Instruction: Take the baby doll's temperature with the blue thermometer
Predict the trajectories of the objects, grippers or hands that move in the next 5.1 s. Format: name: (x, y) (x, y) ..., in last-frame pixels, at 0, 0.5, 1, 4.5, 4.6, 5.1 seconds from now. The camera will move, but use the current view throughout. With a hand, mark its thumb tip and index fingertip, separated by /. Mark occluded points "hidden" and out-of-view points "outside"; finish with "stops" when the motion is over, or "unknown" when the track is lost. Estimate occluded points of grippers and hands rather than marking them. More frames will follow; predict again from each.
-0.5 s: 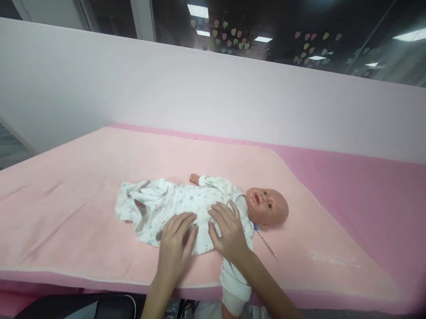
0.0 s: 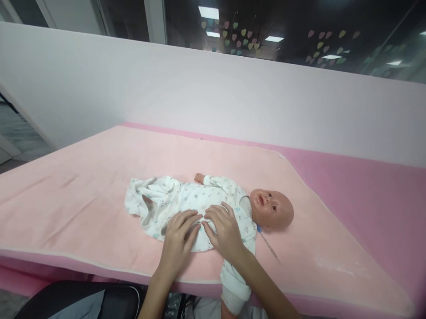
blue-tipped thermometer: (268, 245) (268, 245) (268, 245) (355, 225) (307, 213) (283, 219)
left hand: (197, 225)/(203, 217) (198, 222)/(202, 217) (195, 223)/(203, 216) outside/(169, 258) (211, 257)/(196, 220) (221, 247)/(223, 227)
right hand: (206, 220)/(204, 219) (208, 219)/(205, 220) (208, 219)/(205, 219) (349, 203)/(366, 242) (336, 202)/(358, 239) (304, 195)/(331, 221)

